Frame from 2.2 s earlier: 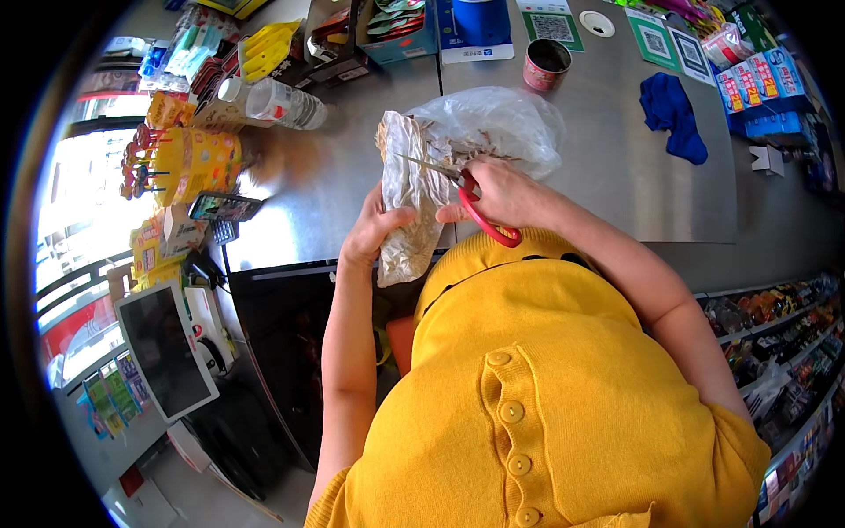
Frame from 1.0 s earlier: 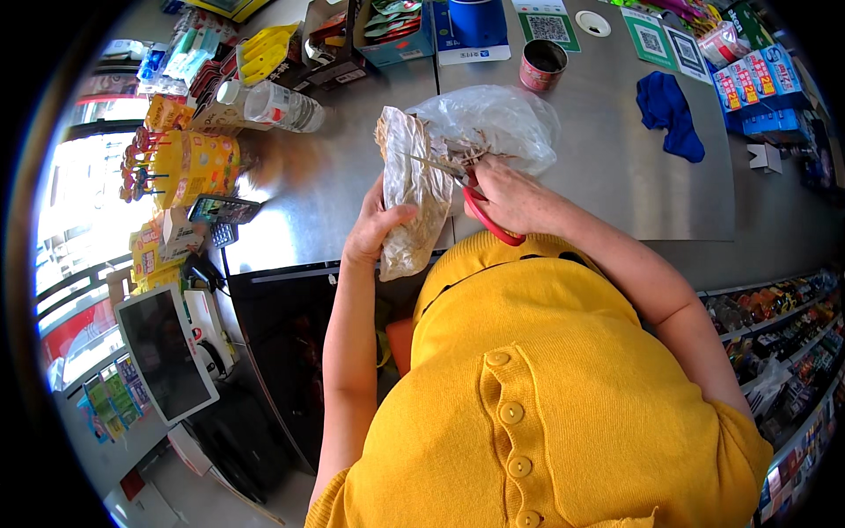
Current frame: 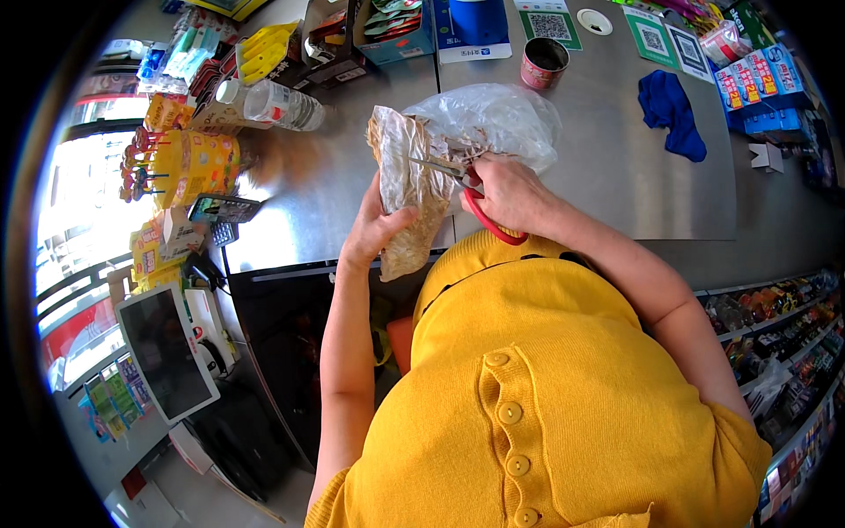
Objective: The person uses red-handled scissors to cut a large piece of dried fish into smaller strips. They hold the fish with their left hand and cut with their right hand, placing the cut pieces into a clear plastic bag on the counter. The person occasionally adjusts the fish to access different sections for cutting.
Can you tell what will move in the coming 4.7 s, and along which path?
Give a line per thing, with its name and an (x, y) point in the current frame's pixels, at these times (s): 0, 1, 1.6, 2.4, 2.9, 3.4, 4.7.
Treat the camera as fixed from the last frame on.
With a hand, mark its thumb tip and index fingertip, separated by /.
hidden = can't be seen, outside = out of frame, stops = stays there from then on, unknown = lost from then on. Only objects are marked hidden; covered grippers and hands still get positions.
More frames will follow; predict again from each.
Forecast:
large piece of dried fish: (413, 190) hidden (414, 185) (415, 192) (411, 185) (411, 182) (400, 164)
red-handled scissors: (469, 183) (470, 169) (469, 169) (466, 172) (466, 177) (488, 134) (461, 134)
right hand: (460, 198)/(481, 182) (478, 219)/(485, 163) (482, 203)/(480, 167) (475, 198)/(481, 174) (481, 219)/(477, 177) (470, 160)/(479, 148) (440, 172)/(451, 154)

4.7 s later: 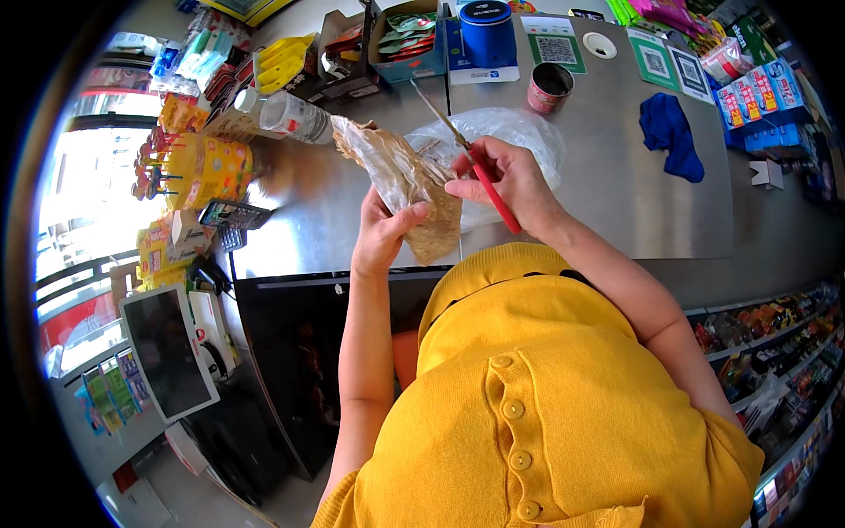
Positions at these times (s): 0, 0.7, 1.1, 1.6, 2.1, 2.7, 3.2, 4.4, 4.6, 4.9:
large piece of dried fish: (412, 182) (414, 196) (416, 191) (423, 171) (429, 168) (426, 173) (421, 168) (399, 209) stops
red-handled scissors: (470, 156) (462, 180) (459, 187) (477, 157) (486, 145) (489, 147) (493, 144) (517, 226) stops
left hand: (424, 209)/(413, 170) (424, 216)/(418, 182) (425, 205)/(426, 172) (392, 163)/(426, 153) (397, 158)/(426, 149) (411, 166)/(412, 146) (432, 188)/(410, 139) (406, 205)/(378, 193) (408, 209)/(381, 196) (410, 207)/(392, 196)
right hand: (449, 192)/(460, 174) (439, 227)/(454, 197) (435, 219)/(459, 193) (448, 178)/(468, 181) (472, 142)/(463, 164) (457, 170)/(474, 170) (462, 166)/(479, 168) (511, 274)/(525, 231) (516, 278)/(529, 236) (509, 272)/(526, 234)

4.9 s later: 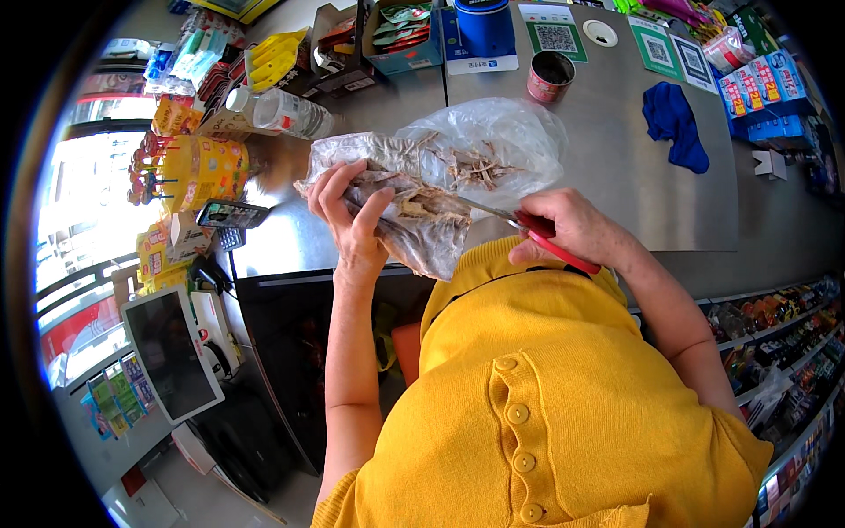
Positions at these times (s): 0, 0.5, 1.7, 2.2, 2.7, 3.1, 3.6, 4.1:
large piece of dried fish: (396, 199) (395, 193) (394, 182) (384, 170) (372, 170) (378, 170) (419, 165) (434, 159)
red-handled scissors: (518, 223) (516, 223) (491, 205) (499, 184) (517, 197) (516, 185) (487, 144) (495, 141)
left hand: (408, 202)/(389, 191) (406, 195)/(386, 184) (413, 182)/(378, 162) (391, 176)/(373, 155) (382, 178)/(365, 155) (381, 177)/(372, 152) (406, 166)/(416, 143) (433, 174)/(418, 140)
right hand: (511, 267)/(528, 228) (504, 256)/(526, 241) (489, 225)/(514, 246) (484, 200)/(515, 177) (497, 221)/(538, 217) (499, 206)/(525, 203) (461, 168)/(483, 163) (474, 156)/(483, 161)

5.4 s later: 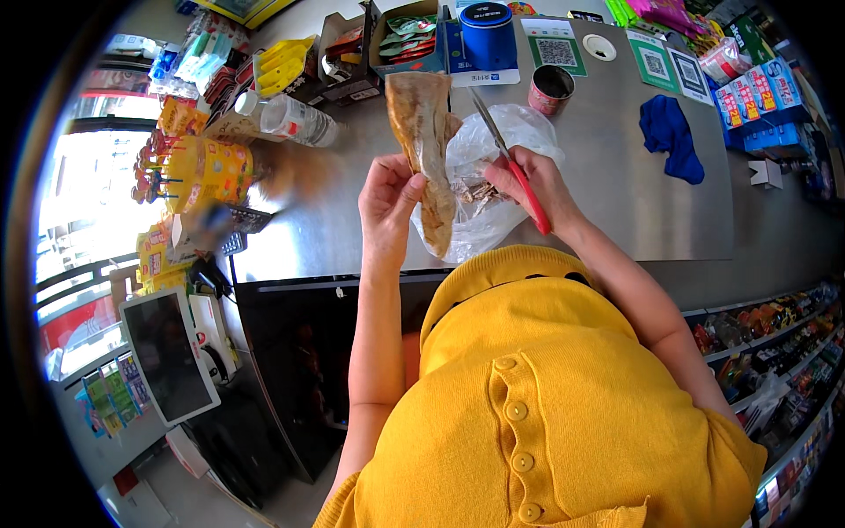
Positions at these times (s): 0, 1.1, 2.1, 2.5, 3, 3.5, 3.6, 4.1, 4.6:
large piece of dried fish: (425, 153) (431, 204) (428, 209) (430, 214) stops
red-handled scissors: (508, 158) (498, 195) (498, 199) (493, 200) (489, 202) (493, 207) (489, 199) stops
left hand: (419, 177)/(416, 165) (425, 194)/(429, 199) (427, 207)/(419, 200) (440, 223)/(427, 184) (439, 226)/(425, 180) stops
right hand: (482, 174)/(501, 181) (474, 230)/(499, 184) (490, 210)/(502, 208) (466, 237)/(500, 206) (473, 220)/(501, 208) (490, 221)/(503, 217) (484, 222)/(498, 213) (483, 249)/(492, 190) (476, 255)/(491, 197)

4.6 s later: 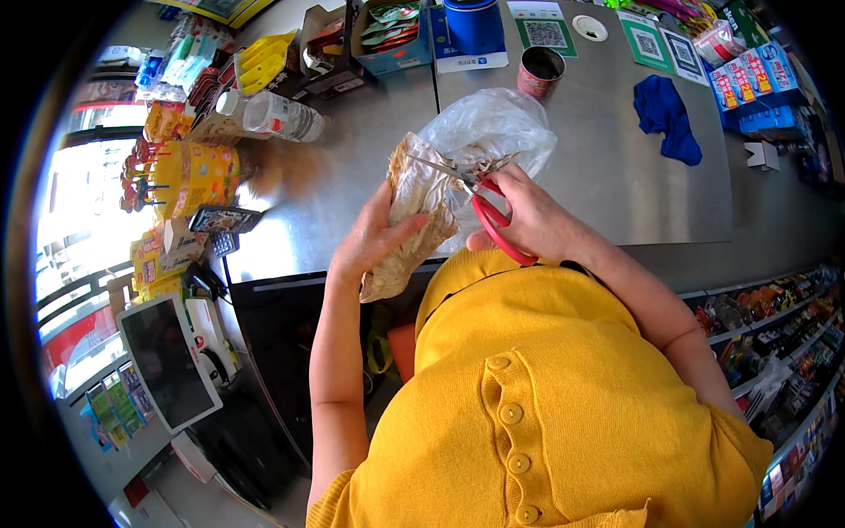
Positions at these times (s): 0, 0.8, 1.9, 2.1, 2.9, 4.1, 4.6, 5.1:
right hand: (468, 245)/(482, 184) (465, 208)/(493, 198) (465, 230)/(473, 186) (461, 241)/(475, 180) (481, 209)/(494, 210) (475, 216)/(496, 217) (452, 218)/(475, 200) (466, 213)/(483, 215)

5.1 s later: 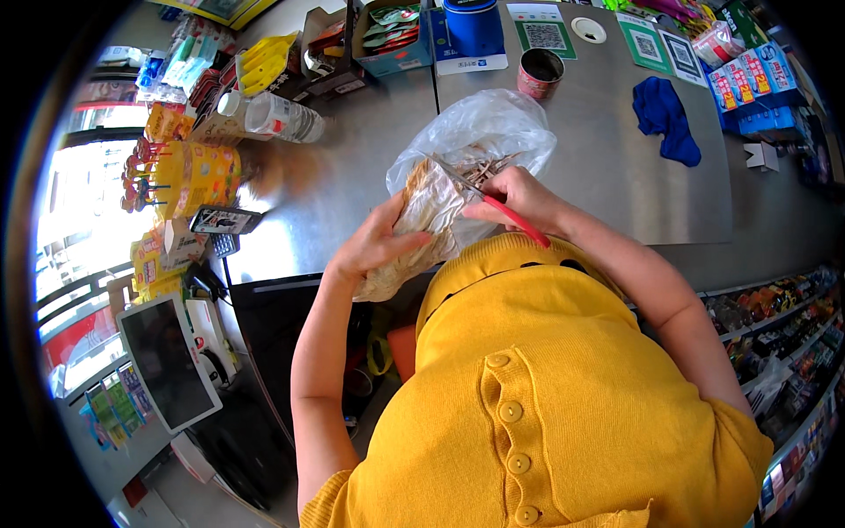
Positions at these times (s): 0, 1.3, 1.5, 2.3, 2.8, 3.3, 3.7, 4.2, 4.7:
large piece of dried fish: (417, 222) (428, 221) (426, 222) (388, 205) (402, 183) (429, 158) (420, 177) (419, 147) (419, 148)
red-handled scissors: (482, 197) (483, 197) (479, 194) (492, 170) (477, 171) (504, 149) (486, 180) (473, 130) (476, 132)
left hand: (431, 237)/(430, 191) (430, 238)/(432, 201) (430, 238)/(430, 202) (397, 218)/(386, 178) (400, 216)/(413, 199) (405, 192)/(387, 171) (385, 153)/(388, 146) (448, 165)/(394, 139) (429, 155)/(404, 128)
right hand: (467, 214)/(484, 216) (475, 209)/(488, 209) (476, 205)/(492, 207) (478, 188)/(494, 207) (461, 204)/(476, 220) (479, 187)/(478, 185) (469, 213)/(480, 201) (440, 166)/(449, 153) (445, 174)/(447, 157)

